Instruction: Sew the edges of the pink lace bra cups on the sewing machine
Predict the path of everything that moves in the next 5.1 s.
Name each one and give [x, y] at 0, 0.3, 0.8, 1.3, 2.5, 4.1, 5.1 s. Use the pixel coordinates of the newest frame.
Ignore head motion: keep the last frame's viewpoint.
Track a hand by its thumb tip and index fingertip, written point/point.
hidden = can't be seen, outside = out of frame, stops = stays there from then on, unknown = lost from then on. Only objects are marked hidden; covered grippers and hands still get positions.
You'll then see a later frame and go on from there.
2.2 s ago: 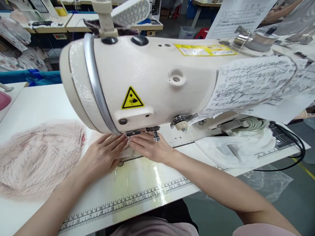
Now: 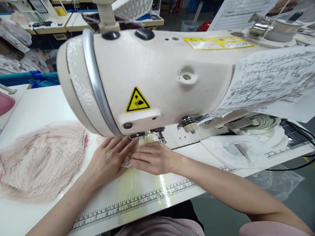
pink lace bra cup: [123, 151] [124, 152] [124, 152] [124, 151] [120, 146] [117, 141] [116, 140]
left hand: [130, 158]/[137, 140] [127, 157]/[136, 140] [125, 155]/[135, 139] [130, 156]/[134, 138] [131, 151]/[136, 143] [125, 147]/[130, 138] [127, 148]/[134, 139]

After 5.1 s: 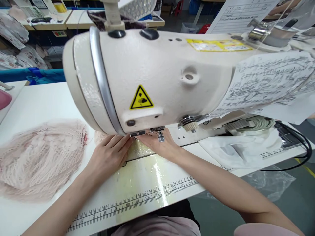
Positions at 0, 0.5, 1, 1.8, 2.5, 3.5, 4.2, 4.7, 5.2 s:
pink lace bra cup: [116, 138] [118, 138] [117, 138] [117, 137] [98, 130] [109, 139] stops
pink lace bra cup: [42, 158] [42, 158] [42, 158] [42, 158] [42, 158] [51, 159] hidden [107, 192] [126, 173]
left hand: [127, 147]/[133, 138] [129, 147]/[134, 137] [129, 146]/[133, 135] [128, 146]/[134, 133] [119, 143]/[122, 136] [28, 157]/[30, 159] unknown
right hand: [141, 138]/[136, 133] [138, 145]/[136, 137] [137, 145]/[134, 136] unknown

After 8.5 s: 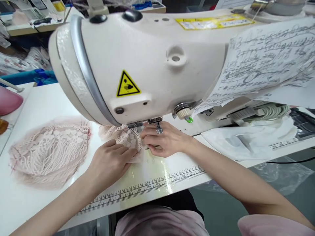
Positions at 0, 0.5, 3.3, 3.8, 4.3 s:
left hand: [133, 153]/[135, 153] [129, 152]/[134, 152] [134, 146]/[139, 130] [135, 147]/[139, 135] [129, 144]/[134, 137]
right hand: [150, 142]/[148, 144] [142, 148]/[144, 151] unknown

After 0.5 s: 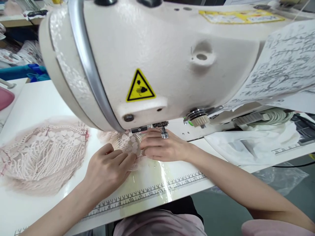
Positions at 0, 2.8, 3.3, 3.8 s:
left hand: [130, 157]/[135, 157] [135, 150]/[140, 133] [136, 150]/[141, 138] [130, 148]/[135, 141]

